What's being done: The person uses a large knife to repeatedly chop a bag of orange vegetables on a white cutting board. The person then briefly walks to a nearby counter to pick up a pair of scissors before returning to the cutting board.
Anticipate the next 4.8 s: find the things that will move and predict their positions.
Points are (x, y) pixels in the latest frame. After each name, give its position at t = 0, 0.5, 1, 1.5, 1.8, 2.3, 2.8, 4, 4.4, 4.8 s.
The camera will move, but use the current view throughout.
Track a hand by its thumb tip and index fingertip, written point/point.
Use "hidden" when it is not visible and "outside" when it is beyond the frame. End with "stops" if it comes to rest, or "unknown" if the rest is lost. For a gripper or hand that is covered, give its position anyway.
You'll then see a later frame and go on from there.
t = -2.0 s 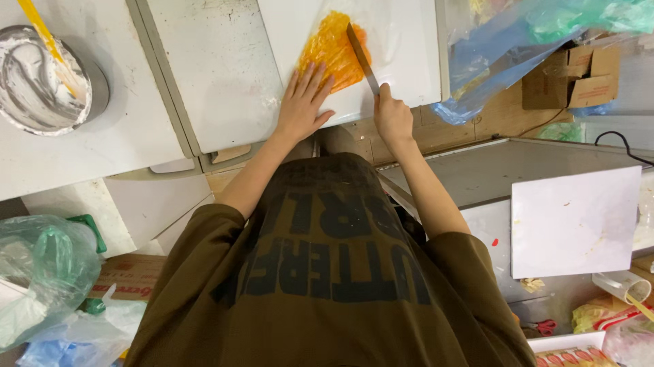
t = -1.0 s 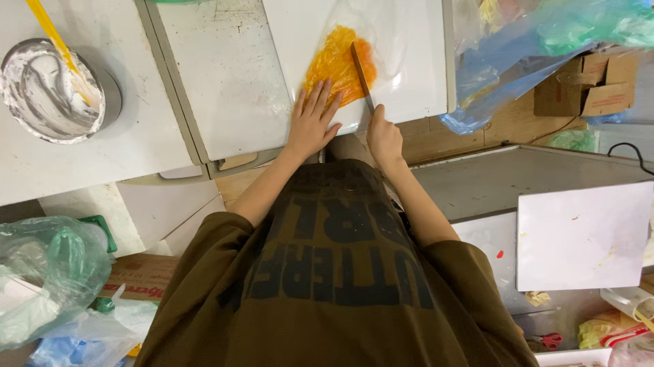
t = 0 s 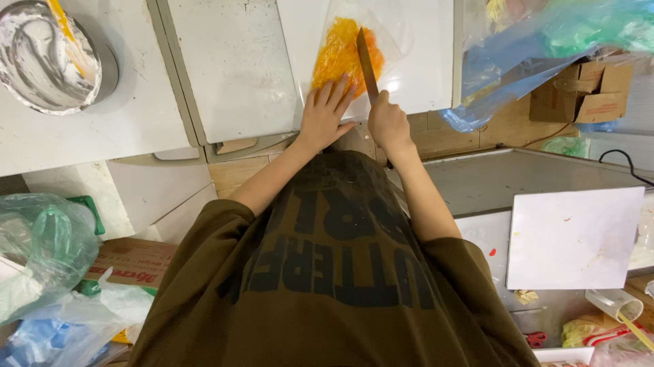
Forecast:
large kitchen knife: (370, 82) (366, 85) (361, 85) (361, 86) (375, 67) (363, 78) (358, 75) (381, 67) (379, 67) (373, 67)
clear plastic bag of orange vegetables: (348, 55) (349, 58) (346, 54) (346, 52) (338, 37) (343, 43) (337, 44) (344, 71) stops
left hand: (353, 124)/(351, 85) (338, 107)/(341, 78) (345, 105)/(343, 74) (346, 106)/(344, 70) (361, 76)/(343, 42) (341, 65)/(372, 44) (325, 70)/(367, 47) (350, 98)/(351, 49) stops
right hand: (376, 108)/(383, 106) (371, 112)/(378, 108) (364, 112)/(370, 111) (362, 108)/(369, 108) (377, 90)/(386, 90) (370, 105)/(374, 100) (362, 106)/(369, 101) (386, 92)/(392, 89) (381, 94)/(387, 90) (373, 95)/(380, 93)

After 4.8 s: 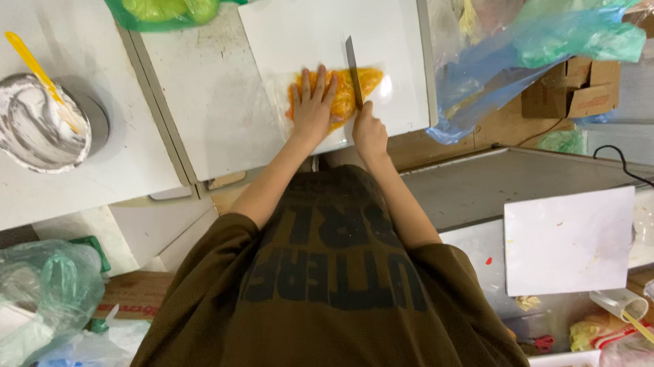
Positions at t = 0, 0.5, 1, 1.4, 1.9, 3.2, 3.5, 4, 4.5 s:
large kitchen knife: (357, 89) (354, 87) (353, 85) (374, 87) (353, 107) (358, 101) (360, 86) stops
clear plastic bag of orange vegetables: (328, 95) (330, 93) (332, 90) (335, 86) (332, 88) (327, 86) (326, 84) stops
left hand: (340, 118)/(335, 73) (339, 118)/(336, 74) (342, 110)/(338, 70) (347, 117)/(348, 69) (358, 72)/(341, 37) (352, 74)/(330, 43) (344, 63)/(328, 38) stops
right hand: (359, 115)/(366, 112) (353, 112)/(361, 107) (350, 112)/(358, 107) (375, 110)/(380, 111) (367, 119)/(373, 117) (374, 101)/(379, 101) (379, 91)/(378, 89) (377, 90)/(380, 87) (373, 91)/(380, 84)

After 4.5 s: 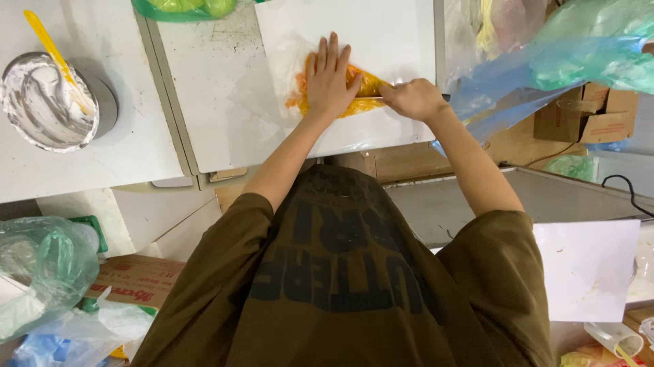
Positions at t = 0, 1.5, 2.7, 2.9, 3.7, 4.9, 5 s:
large kitchen knife: (372, 98) (390, 97) (355, 83) (347, 91) (339, 93) (324, 106) (324, 106)
clear plastic bag of orange vegetables: (335, 87) (341, 80) (349, 83) (352, 78) (356, 76) (355, 82) (356, 82)
left hand: (358, 75)/(346, 45) (410, 66)/(414, 20) (312, 55)/(310, 22) (326, 91)/(310, 48) (323, 118)/(303, 56) (308, 101)/(303, 103) (308, 101)/(304, 103)
right hand: (384, 102)/(391, 95) (402, 116)/(408, 115) (365, 107)/(369, 99) (356, 117)/(360, 105) (350, 120)/(354, 106) (336, 132)/(340, 124) (336, 132)/(341, 123)

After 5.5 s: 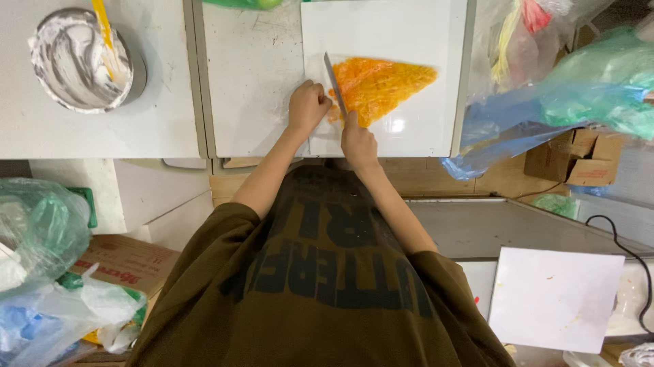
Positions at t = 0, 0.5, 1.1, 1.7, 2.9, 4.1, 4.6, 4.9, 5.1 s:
large kitchen knife: (340, 100) (337, 97) (337, 101) (355, 93) (381, 103) (367, 106) (368, 99) (366, 100) (364, 104)
left hand: (325, 98)/(318, 100) (327, 102)/(320, 104) (328, 102)/(321, 104) (328, 102)/(321, 104) (327, 101)/(319, 103) (355, 111)/(360, 91) (351, 109)/(355, 75) (347, 108)/(362, 64) (346, 107)/(363, 66)
right hand: (348, 127)/(353, 116) (347, 129)/(349, 123) (346, 128)/(351, 124) (356, 123)/(363, 121) (384, 126)/(389, 127) (367, 135)/(374, 125) (369, 123)/(375, 116) (367, 124)/(375, 115) (363, 127)/(372, 118)

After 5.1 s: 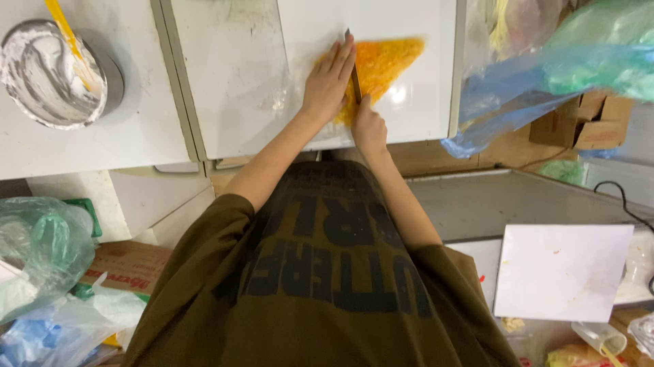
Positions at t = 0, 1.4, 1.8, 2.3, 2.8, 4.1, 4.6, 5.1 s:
large kitchen knife: (357, 85) (364, 77) (373, 69) (371, 68) (392, 61) (380, 64) (371, 72) (368, 85)
left hand: (338, 90)/(351, 43) (343, 61)/(349, 39) (335, 72)/(347, 31) (348, 57)/(351, 29) (357, 63)/(373, 20) (356, 57)/(369, 25) (351, 61)/(359, 35) (341, 81)/(357, 51)
right hand: (357, 109)/(367, 100) (372, 100)/(376, 92) (391, 80)/(389, 73) (382, 84)/(385, 71) (399, 76)/(407, 73) (391, 83)/(393, 77) (382, 91)/(386, 85) (375, 103)/(380, 100)

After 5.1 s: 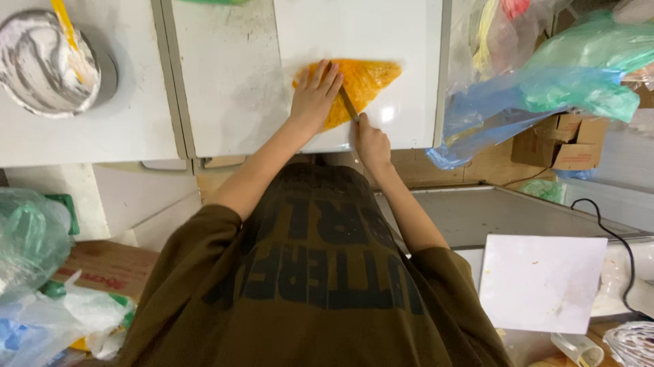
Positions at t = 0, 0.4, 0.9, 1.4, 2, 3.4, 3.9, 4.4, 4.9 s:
large kitchen knife: (349, 106) (340, 114) (345, 115) (348, 122) (375, 105) (322, 84) (323, 85) (353, 78) (411, 59)
clear plastic bag of orange vegetables: (339, 89) (339, 89) (332, 92) (334, 88) (355, 55) (343, 68) (337, 73) (342, 72) (337, 76)
left hand: (324, 101)/(340, 74) (324, 120)/(331, 81) (311, 117)/(292, 119) (315, 140)/(321, 117) (352, 106)/(353, 81) (301, 105)/(294, 76) (305, 94)/(311, 62) (342, 92)/(336, 52) (358, 107)/(369, 77)
right hand: (356, 123)/(362, 121) (348, 135)/(354, 131) (349, 137)/(357, 135) (350, 144)/(355, 143) (371, 132)/(375, 130) (335, 108)/(338, 97) (335, 109)/(337, 101) (357, 101)/(362, 96) (415, 82)/(421, 78)

